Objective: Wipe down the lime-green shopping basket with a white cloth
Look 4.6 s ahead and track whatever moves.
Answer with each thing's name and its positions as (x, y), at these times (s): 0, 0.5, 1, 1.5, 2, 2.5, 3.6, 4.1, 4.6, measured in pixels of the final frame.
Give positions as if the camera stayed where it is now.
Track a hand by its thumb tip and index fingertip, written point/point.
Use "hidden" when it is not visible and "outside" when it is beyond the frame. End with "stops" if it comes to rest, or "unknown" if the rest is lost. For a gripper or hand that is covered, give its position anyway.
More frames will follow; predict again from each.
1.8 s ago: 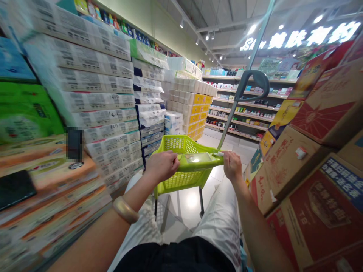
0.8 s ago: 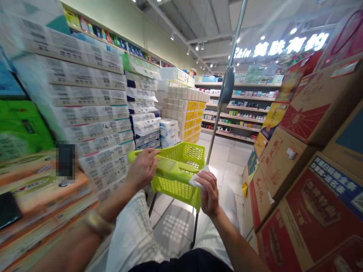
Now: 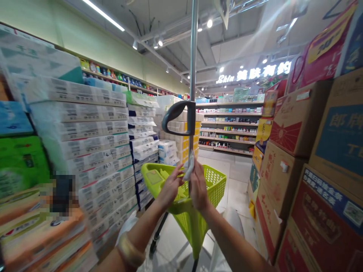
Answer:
lime-green shopping basket cart: (188, 196) (189, 196) (189, 196) (189, 196) (189, 196) (189, 196) (180, 204) (181, 201) (177, 202)
white cloth: (189, 168) (187, 149) (187, 142) (185, 182) (191, 104) (156, 116) (172, 194) (178, 199) (171, 201)
left hand: (184, 180)/(185, 166) (180, 178)/(177, 165) (173, 155)/(174, 138) (175, 152)/(175, 133) (169, 139)/(170, 125) (143, 130)/(152, 128) (168, 166)/(164, 159) (173, 196)/(174, 180) (169, 200)/(167, 200)
right hand: (194, 173)/(191, 159) (186, 152)/(187, 143) (189, 142)/(188, 136) (186, 180)/(184, 179) (186, 111)/(184, 96) (161, 133)/(145, 125) (171, 200)/(164, 191) (183, 206)/(174, 198) (172, 213)/(167, 198)

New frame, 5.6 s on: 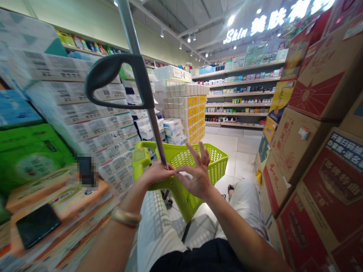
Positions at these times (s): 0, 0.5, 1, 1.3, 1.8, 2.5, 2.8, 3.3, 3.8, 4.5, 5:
white cloth: (177, 173) (182, 170) (173, 172) (178, 173) (176, 173) (185, 171) (178, 173) (176, 174) (176, 174) (179, 173) (179, 172)
left hand: (177, 172)/(174, 177) (176, 169)/(177, 168) (177, 166)/(177, 158) (177, 166)/(177, 157) (177, 165)/(177, 157) (177, 166)/(179, 159) (176, 167)/(177, 166) (174, 167)/(175, 168) (173, 167)/(174, 169) (173, 168)/(172, 171) (173, 168)/(172, 171)
right hand: (178, 172)/(177, 172) (190, 173)/(182, 168) (177, 179)/(169, 171) (182, 177)/(179, 173) (177, 180)/(174, 172) (186, 179)/(180, 172) (184, 182)/(176, 173) (182, 182)/(174, 173) (183, 183)/(175, 173) (183, 181)/(175, 173) (179, 182)/(172, 173)

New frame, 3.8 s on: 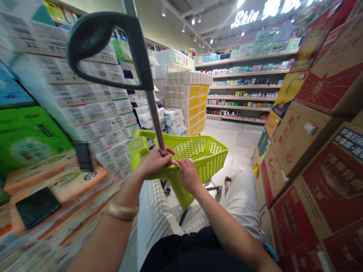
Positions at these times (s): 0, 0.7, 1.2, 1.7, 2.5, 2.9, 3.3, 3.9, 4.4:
white cloth: (176, 163) (179, 162) (179, 162) (183, 162) (198, 162) (190, 166) (182, 170) (186, 169) (187, 167)
right hand: (183, 172)/(175, 162) (182, 170)/(175, 162) (179, 172)/(171, 163) (182, 172)/(175, 162) (198, 171)/(192, 161) (191, 175)/(184, 168) (183, 177)/(175, 171) (187, 176)/(179, 170) (187, 176)/(179, 169)

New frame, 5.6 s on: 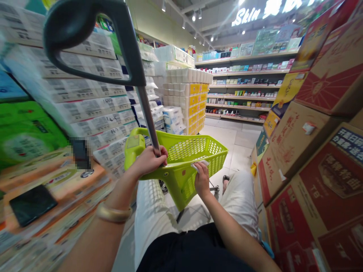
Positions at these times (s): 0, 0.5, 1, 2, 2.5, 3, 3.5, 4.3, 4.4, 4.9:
white cloth: (200, 164) (176, 165) (184, 161) (194, 167) (181, 178) (183, 180) (195, 171) (191, 162) (187, 162) (180, 165)
left hand: (168, 158)/(167, 160) (168, 158)/(165, 161) (175, 169)/(181, 149) (178, 174)/(175, 170) stops
right hand: (197, 172)/(191, 164) (183, 171)/(175, 163) (179, 170)/(173, 163) (195, 176)/(190, 166) (180, 184)/(173, 181) (178, 190)/(174, 190) (193, 177)/(189, 176) (194, 161)/(189, 160) (192, 162)/(186, 161) (184, 174)/(177, 162)

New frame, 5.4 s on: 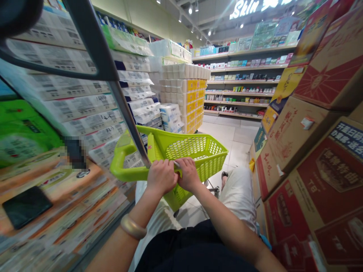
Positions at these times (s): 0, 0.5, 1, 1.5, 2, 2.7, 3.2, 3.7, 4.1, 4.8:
white cloth: (176, 164) (177, 164) (177, 165) (177, 166) (178, 163) (202, 162) (210, 163) (193, 165) (205, 166) (213, 167)
left hand: (174, 172)/(172, 169) (173, 172)/(172, 169) (173, 172)/(171, 169) (172, 172)/(171, 170) (173, 171)/(172, 169) (174, 164)/(173, 156) (180, 171)/(181, 159) (176, 172)/(175, 163) stops
right hand: (180, 172)/(175, 163) (181, 169)/(175, 164) (180, 169)/(174, 165) (180, 169)/(174, 165) (181, 168)/(175, 164) (204, 164)/(200, 161) (212, 166)/(208, 162) (196, 170)/(191, 164) (207, 170)/(202, 165) (216, 172)/(211, 166)

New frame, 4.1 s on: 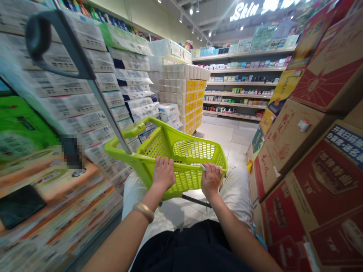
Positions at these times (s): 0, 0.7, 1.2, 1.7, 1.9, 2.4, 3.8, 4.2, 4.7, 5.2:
white cloth: (203, 166) (211, 168) (183, 165) (206, 167) (183, 165) (203, 167) (191, 165) (191, 166) (208, 166) (177, 164)
right hand: (204, 171)/(200, 165) (214, 172)/(209, 166) (187, 169)/(182, 163) (208, 170)/(203, 165) (187, 169)/(182, 163) (207, 171)/(202, 165) (195, 169)/(190, 164) (196, 170)/(190, 164) (210, 170)/(206, 164) (181, 167)/(176, 162)

